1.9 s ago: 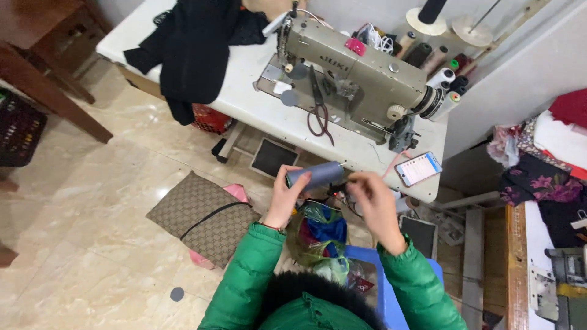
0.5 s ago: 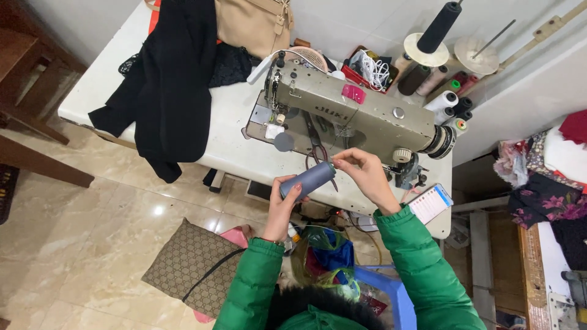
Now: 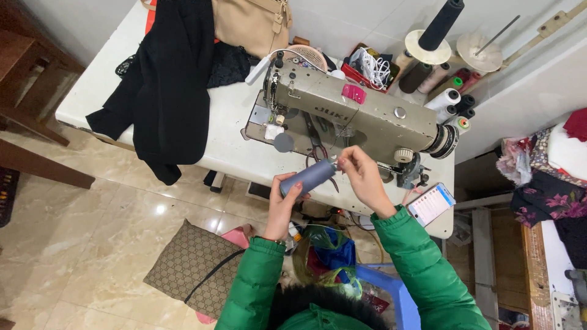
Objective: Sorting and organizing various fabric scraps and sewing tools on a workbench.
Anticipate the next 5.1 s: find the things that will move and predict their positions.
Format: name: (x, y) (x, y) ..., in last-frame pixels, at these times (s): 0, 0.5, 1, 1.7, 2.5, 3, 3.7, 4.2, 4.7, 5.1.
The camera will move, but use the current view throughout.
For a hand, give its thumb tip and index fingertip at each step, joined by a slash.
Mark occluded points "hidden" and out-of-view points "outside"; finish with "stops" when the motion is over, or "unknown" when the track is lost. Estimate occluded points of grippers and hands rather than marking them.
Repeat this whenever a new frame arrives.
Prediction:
blue-grey thread spool: (308, 178) (278, 183) (265, 183) (266, 157) hidden hidden hidden hidden hidden hidden
left hand: (300, 182)/(296, 176) (275, 192)/(282, 186) (282, 194)/(258, 178) (281, 163)/(253, 159) outside outside outside outside outside outside
right hand: (341, 159)/(338, 161) (371, 97)/(374, 101) (359, 103)/(371, 93) (419, 326)/(422, 316) outside outside outside outside outside outside

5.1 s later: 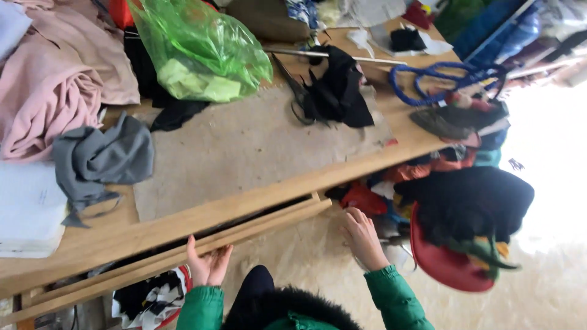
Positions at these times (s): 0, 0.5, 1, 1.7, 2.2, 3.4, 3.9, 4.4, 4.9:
bunch of black fabric scraps: (338, 90) (338, 90) (332, 109) (388, 40) (329, 139) (452, 251) hidden hidden hidden
green plastic bag: (202, 53) (202, 53) (202, 53) (202, 53) (202, 53) (202, 53) (202, 53) (199, 53) (211, 21)
left hand: (191, 236)/(215, 236) (189, 209)/(202, 209) (211, 200)/(186, 201) (371, 68)/(342, 34) (326, 131)/(327, 104) (365, 183)/(367, 184) (302, 156)/(302, 154) (260, 186)/(258, 183) (230, 194)/(231, 190)
right hand: (342, 229)/(343, 220) (320, 131)/(320, 116) (329, 53)/(341, 52) outside (350, 123)/(352, 107) (456, 241)/(479, 250) (354, 90)/(355, 76) (254, 70)/(232, 45) outside

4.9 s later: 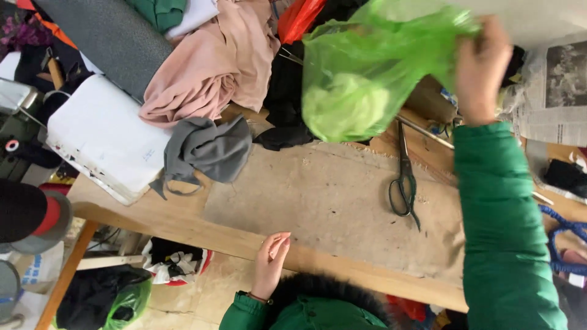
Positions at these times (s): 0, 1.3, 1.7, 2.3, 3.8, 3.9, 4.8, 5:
long metal rod: (427, 134) (427, 134) (427, 134) (444, 110) (433, 30) stops
black fabric scrap with thin strip: (284, 137) (284, 137) (284, 137) (284, 137) (284, 137) (284, 137) (322, 184) (325, 184)
large black fabric piece: (286, 87) (286, 87) (286, 87) (286, 87) (313, 73) (312, 73) (329, 36) (329, 36)
red plastic bag: (301, 18) (301, 18) (301, 18) (301, 18) (301, 18) (301, 18) (329, 44) (328, 50)
left hand: (288, 242)/(290, 236) (323, 216)/(323, 211) (303, 223)/(294, 204) (305, 225)/(286, 197) (311, 223)/(291, 190) (311, 223)/(291, 189) (299, 62)/(286, 55) (289, 48)/(283, 46)

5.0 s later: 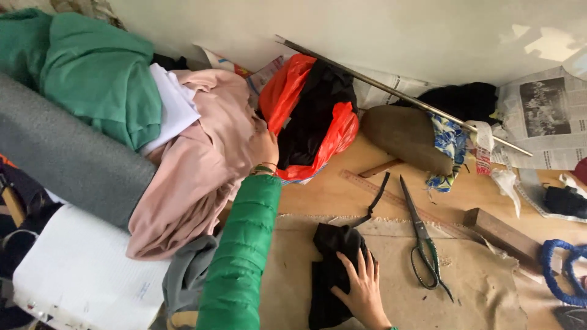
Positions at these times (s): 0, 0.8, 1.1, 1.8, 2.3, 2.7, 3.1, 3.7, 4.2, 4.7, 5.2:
black fabric scrap with thin strip: (338, 270) (450, 147) (309, 159) (311, 146) (298, 171) (312, 162) (314, 152) (311, 153) hidden hidden hidden
large black fabric piece: (312, 115) (323, 138) (335, 119) (330, 112) (321, 137) (319, 131) (317, 126) (308, 131) (293, 131) (312, 142) (334, 155)
red plastic bag: (307, 117) (309, 143) (308, 146) (306, 151) (307, 146) (308, 141) (308, 139) (307, 141) (307, 145) (313, 137) (327, 137)
left hand: (271, 131)/(264, 129) (261, 169)/(265, 183) (256, 173)/(260, 188) (256, 181)/(260, 196) (260, 185)/(258, 184) (284, 202)/(275, 185) (287, 200)/(282, 180) (277, 191)/(285, 173) (296, 158)/(309, 135) (312, 130)/(331, 101) (328, 185)/(321, 145)
right hand: (333, 288)/(339, 253) (403, 179)/(422, 173) (326, 172)/(323, 163) (307, 182)/(301, 175) (327, 149)/(313, 150) (347, 111)/(345, 113) (346, 103)/(348, 100) (326, 121)/(334, 106) (321, 167)/(326, 145) (334, 135)/(337, 120) (377, 82)/(375, 77)

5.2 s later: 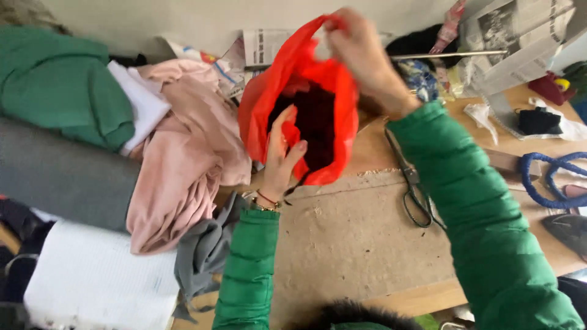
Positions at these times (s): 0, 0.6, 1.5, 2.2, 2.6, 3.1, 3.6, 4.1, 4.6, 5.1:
large black fabric piece: (310, 119) (354, 154) hidden hidden hidden hidden hidden hidden hidden hidden
red plastic bag: (301, 105) (371, 168) outside outside (433, 329) (457, 308) (457, 308) hidden hidden hidden
wooden block: (509, 162) (509, 162) (509, 162) (509, 162) (509, 162) (509, 162) (509, 162) (469, 140) (475, 107) (475, 107)
large dark tailor's shears: (413, 183) (413, 183) (413, 183) (413, 183) (413, 183) (413, 183) (413, 183) (413, 183) (413, 183) (484, 172)
left hand: (308, 145)/(294, 111) (336, 164)/(309, 69) outside outside/(362, 318) outside/(351, 318) outside/(346, 312) (387, 284)/(372, 262) (408, 266)/(391, 242) (411, 262)/(392, 240) (415, 262)/(395, 240)
right hand: (335, 38)/(331, 33) (461, 55)/(479, 62) outside outside outside (470, 323)/(474, 326) (502, 228)/(509, 217) (481, 151)/(478, 126) (416, 153)/(419, 146) (384, 164)/(380, 161)

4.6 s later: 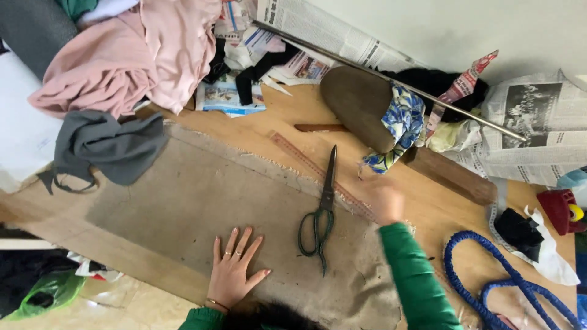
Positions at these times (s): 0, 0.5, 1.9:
large dark tailor's shears: (324, 209) (335, 190) (341, 121)
right hand: (365, 186)/(375, 182) (329, 178)/(328, 173) (332, 115)/(329, 95)

